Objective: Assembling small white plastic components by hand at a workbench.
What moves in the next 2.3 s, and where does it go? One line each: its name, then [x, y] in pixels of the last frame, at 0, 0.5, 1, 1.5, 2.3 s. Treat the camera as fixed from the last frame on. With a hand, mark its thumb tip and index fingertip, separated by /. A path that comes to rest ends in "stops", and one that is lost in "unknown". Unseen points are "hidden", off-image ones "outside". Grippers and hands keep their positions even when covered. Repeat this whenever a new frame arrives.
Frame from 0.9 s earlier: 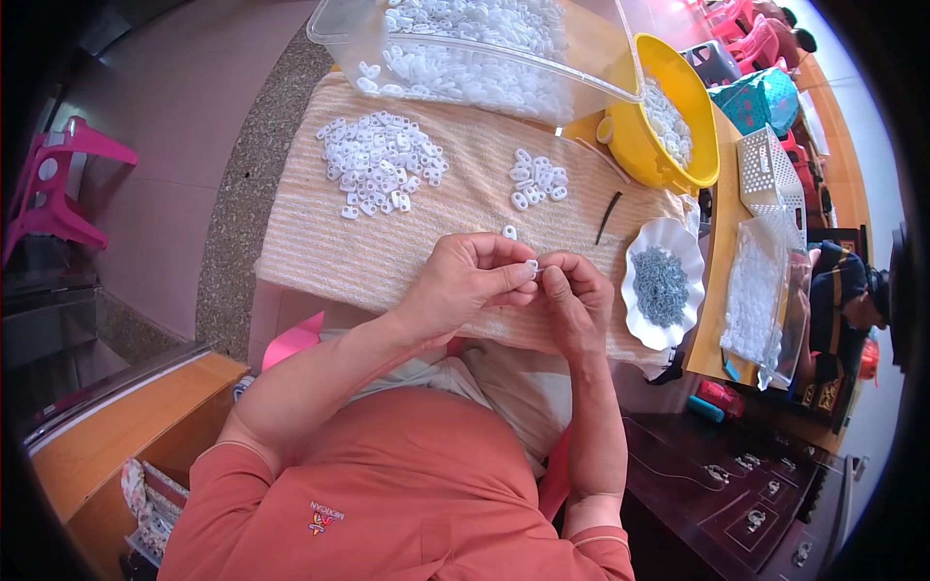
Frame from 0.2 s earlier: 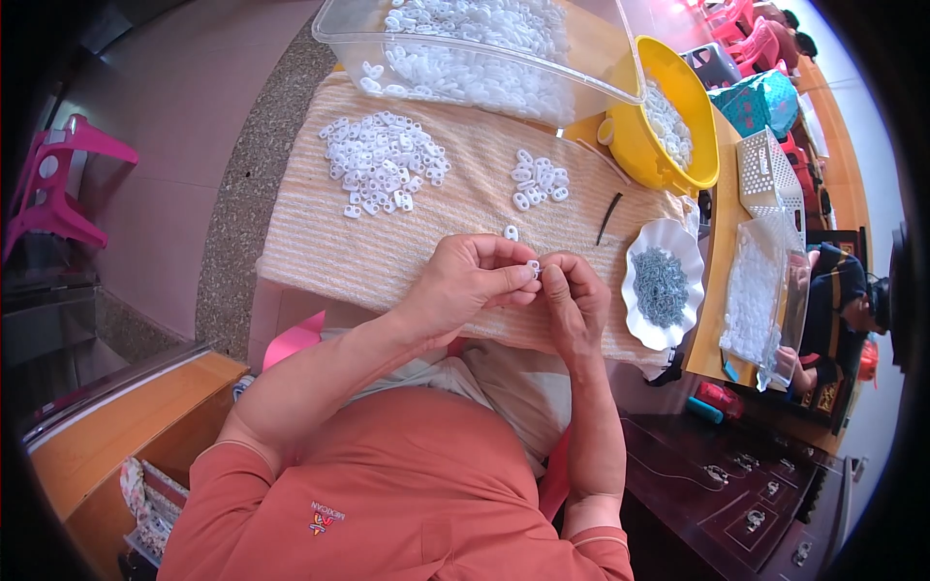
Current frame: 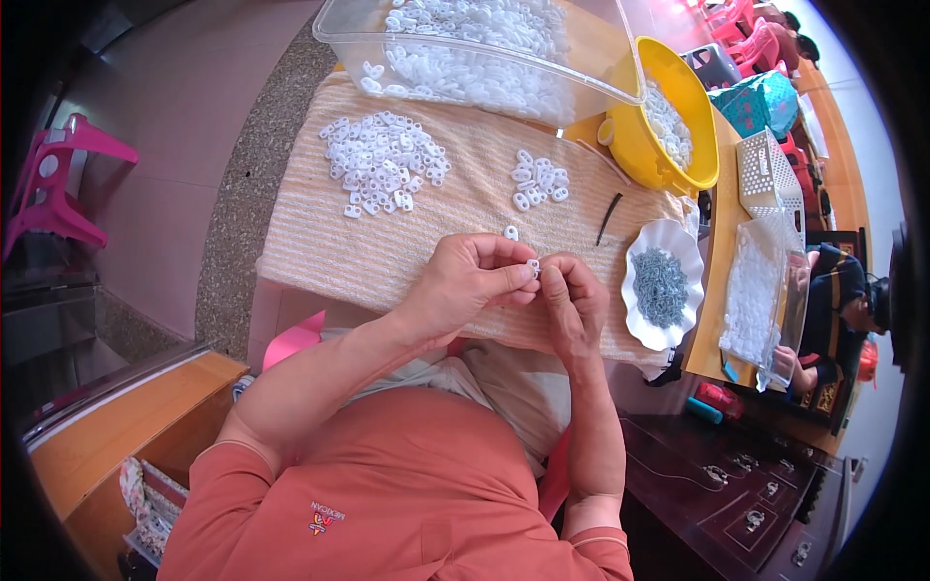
small white plastic component: [533, 269] [533, 272] [532, 269] [532, 266] [490, 196]
left hand: [527, 269]/[533, 260] [530, 274]/[534, 264] [527, 269]/[532, 261] [527, 266]/[530, 257] [481, 199]/[485, 189]
right hand: [547, 269]/[538, 272] [550, 267]/[537, 273] [546, 268]/[535, 270] [552, 270]/[538, 264] [525, 253]/[527, 243]

